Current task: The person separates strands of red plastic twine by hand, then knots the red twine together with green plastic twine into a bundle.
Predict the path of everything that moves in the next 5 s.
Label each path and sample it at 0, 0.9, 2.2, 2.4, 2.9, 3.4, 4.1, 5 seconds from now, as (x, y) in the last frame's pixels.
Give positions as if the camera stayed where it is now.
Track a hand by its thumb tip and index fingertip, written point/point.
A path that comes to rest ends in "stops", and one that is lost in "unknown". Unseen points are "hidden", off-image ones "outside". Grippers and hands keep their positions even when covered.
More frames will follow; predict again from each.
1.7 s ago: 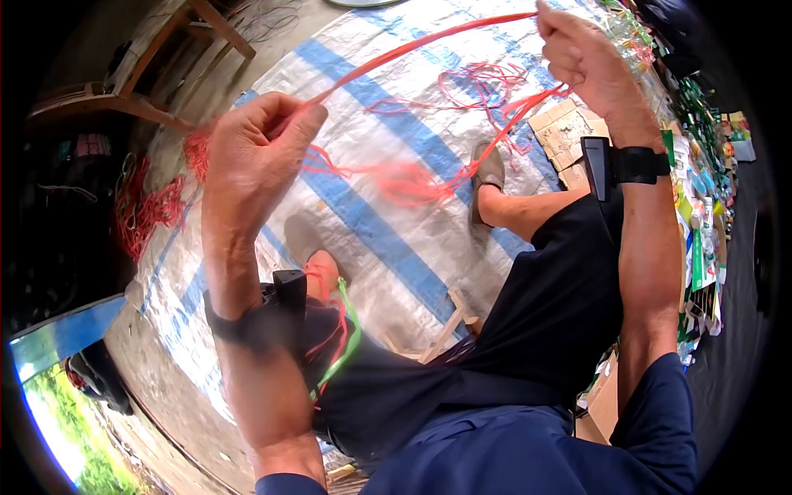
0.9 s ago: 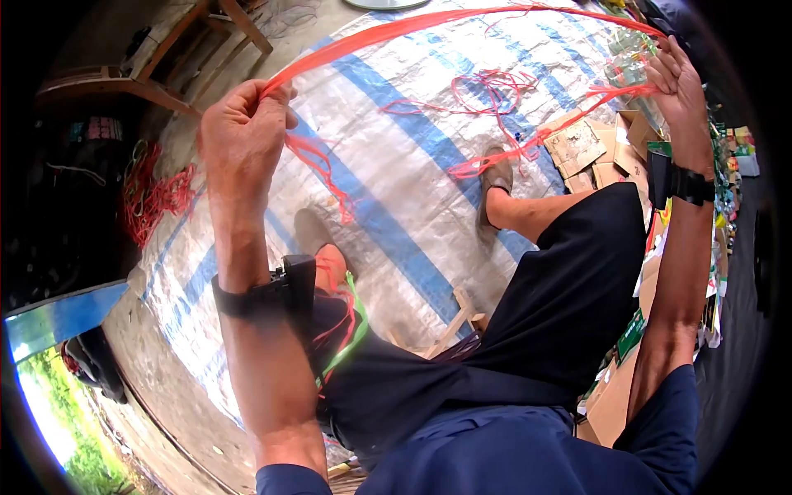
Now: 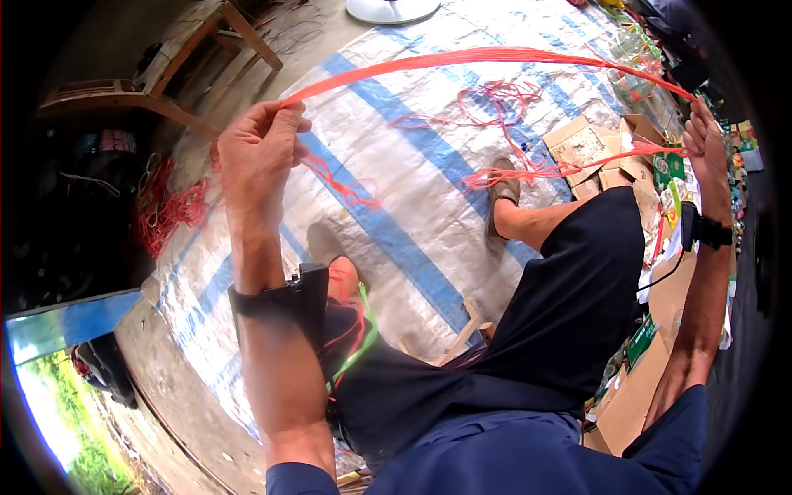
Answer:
bunch of red plastic twine strands: (495, 54) (509, 86) (552, 157) (543, 164) (559, 172) (532, 172) (547, 163) (546, 181)
left hand: (297, 98)/(303, 102) (309, 113)/(313, 115) (265, 106)/(268, 96) (269, 108)/(269, 97) (470, 138)/(472, 107) (492, 159)/(492, 166) (495, 182)/(497, 162) (521, 189)/(519, 189)
right hand: (699, 96)/(690, 98) (715, 137)/(709, 142) (691, 187)/(681, 190) (686, 184)/(677, 179) (612, 145)/(595, 160) (560, 138)/(539, 155) (589, 144)/(574, 160) (570, 150)/(550, 169)

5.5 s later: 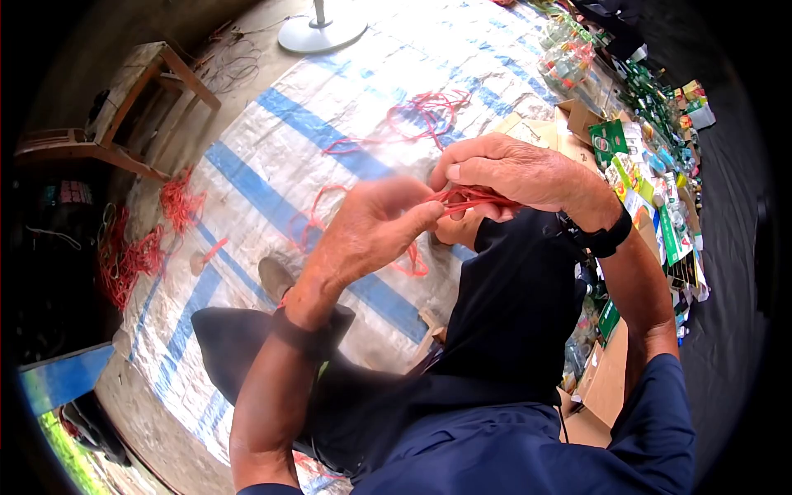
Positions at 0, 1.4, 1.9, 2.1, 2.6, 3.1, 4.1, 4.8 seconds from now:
bunch of red plastic twine strands: (453, 197) (363, 205) (376, 126) (385, 138) (393, 150) (376, 186) (376, 202) (361, 218)
left hand: (441, 205)/(438, 204) (226, 129)/(239, 126) (121, 174)/(128, 163) (124, 169)/(133, 160) (125, 173)/(135, 165) (120, 164)/(131, 152) (126, 158)/(139, 144) (126, 176)/(133, 175)
right hand: (457, 167)/(445, 188) (534, 139)/(526, 149) (611, 137)/(604, 142) (611, 145)/(605, 150) (620, 165)/(617, 171) (621, 198)/(619, 205) (588, 178)/(584, 157) (469, 215)/(476, 229)

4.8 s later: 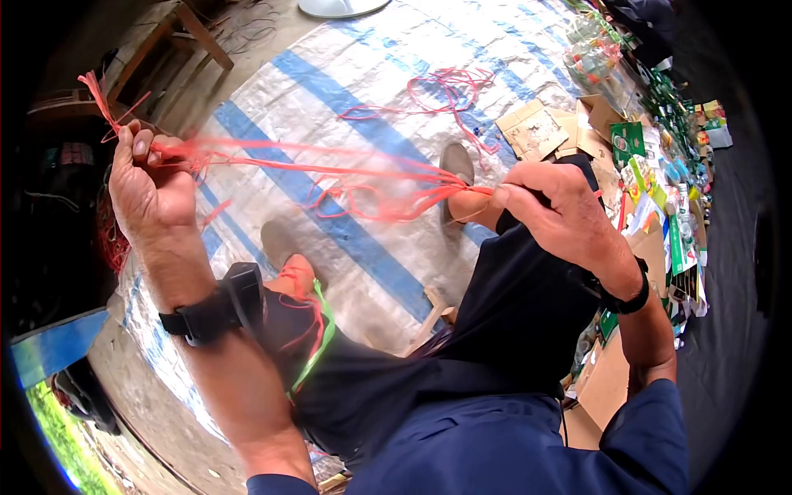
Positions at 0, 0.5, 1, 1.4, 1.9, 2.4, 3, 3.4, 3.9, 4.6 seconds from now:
bunch of red plastic twine strands: (396, 176) (408, 173) (412, 184) (413, 192) (410, 198) (366, 219) (443, 210) (432, 215) (455, 177) (450, 129)
left hand: (126, 121)/(134, 120) (136, 128)/(145, 127) (133, 138)/(142, 139) (137, 137)/(143, 137) (132, 88)/(144, 87) (174, 50)/(211, 26) (368, 93)/(379, 88) (376, 138)/(374, 113) (456, 185)/(452, 177) (377, 119)/(374, 133)
right hand: (510, 188)/(515, 203) (530, 186)/(531, 202) (533, 201)/(537, 210) (537, 212)/(538, 215) (506, 227)/(505, 215) (452, 278)/(415, 253) (456, 258)/(452, 251) (482, 176)/(481, 182) (474, 133)/(475, 138) (538, 140)/(545, 168)

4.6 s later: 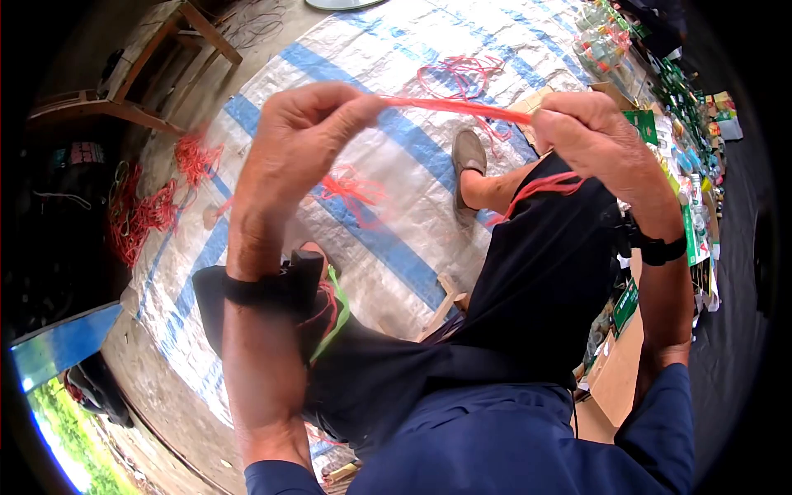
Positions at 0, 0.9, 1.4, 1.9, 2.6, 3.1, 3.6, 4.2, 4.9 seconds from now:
bunch of red plastic twine strands: (455, 108) (547, 95) (563, 96) (550, 94) (551, 69) (466, 157) (510, 129) (546, 115) (516, 144)
left hand: (383, 99)/(381, 114) (312, 83)/(310, 103) (327, 93)/(322, 119) (331, 91)/(323, 121) (278, 76)/(275, 73) (505, 93)/(491, 50) (470, 125)/(463, 144) (375, 70)/(381, 97) (499, 144)/(503, 139)
right hand: (545, 118)/(553, 147) (668, 128)/(669, 156) (679, 118)/(674, 137) (679, 117)/(675, 131) (675, 104)/(671, 120) (503, 85)/(495, 106) (556, 110)/(553, 141) (631, 158)/(621, 172) (554, 162)/(540, 177)

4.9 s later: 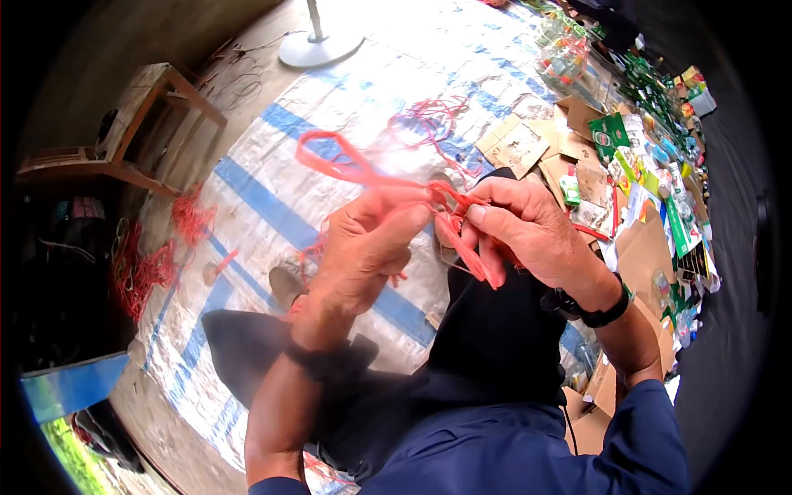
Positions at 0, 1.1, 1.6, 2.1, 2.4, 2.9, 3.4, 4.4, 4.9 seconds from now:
bunch of red plastic twine strands: (439, 198) (432, 228) (438, 230) (436, 227) (448, 205) (495, 178) (512, 177) (484, 160) (493, 174)
left hand: (419, 203)/(428, 195) (433, 218)/(435, 219) (433, 232)/(443, 225) (432, 230)/(443, 225) (408, 210)/(424, 211) (356, 184)/(371, 173) (318, 171)/(326, 155) (270, 160)/(274, 150) (268, 166)/(269, 152)
right hand: (477, 206)/(468, 221) (458, 231)/(466, 213) (464, 231)/(464, 229) (467, 225)/(463, 232) (493, 198)/(481, 207) (599, 159)/(586, 167) (619, 175)/(614, 180) (645, 176)/(634, 176) (646, 177)/(637, 177)

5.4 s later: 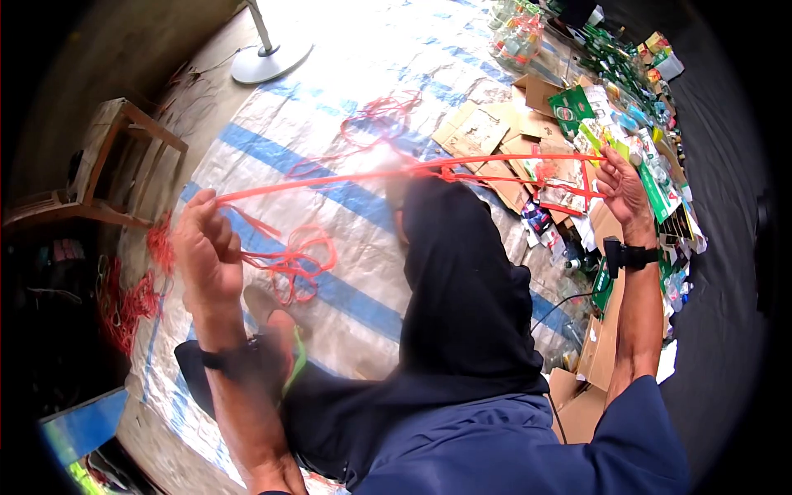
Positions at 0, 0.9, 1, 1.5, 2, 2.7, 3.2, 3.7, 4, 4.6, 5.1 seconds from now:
bunch of red plastic twine strands: (415, 170) (406, 156) (406, 156) (420, 160) (408, 161) (319, 209) (329, 222) (305, 209) (296, 204) (264, 223) (280, 189)
left hand: (206, 194)/(211, 183) (206, 203)/(230, 184) (206, 204)/(230, 183) (227, 195)/(240, 181) (238, 196)/(249, 179) (259, 203)/(269, 179) (314, 219)/(325, 212) (291, 219)/(293, 198) (252, 201)/(277, 214) (230, 192)/(261, 195) (167, 206)/(177, 211)
right hand: (609, 146)/(600, 146) (618, 139)/(609, 136) (620, 138)/(611, 136) (625, 134)/(616, 130) (610, 130)/(603, 125) (553, 129)/(555, 120) (317, 234)/(303, 197) (323, 206)/(345, 198) (320, 189)/(345, 186) (289, 228)/(306, 225) (375, 154)/(386, 149)

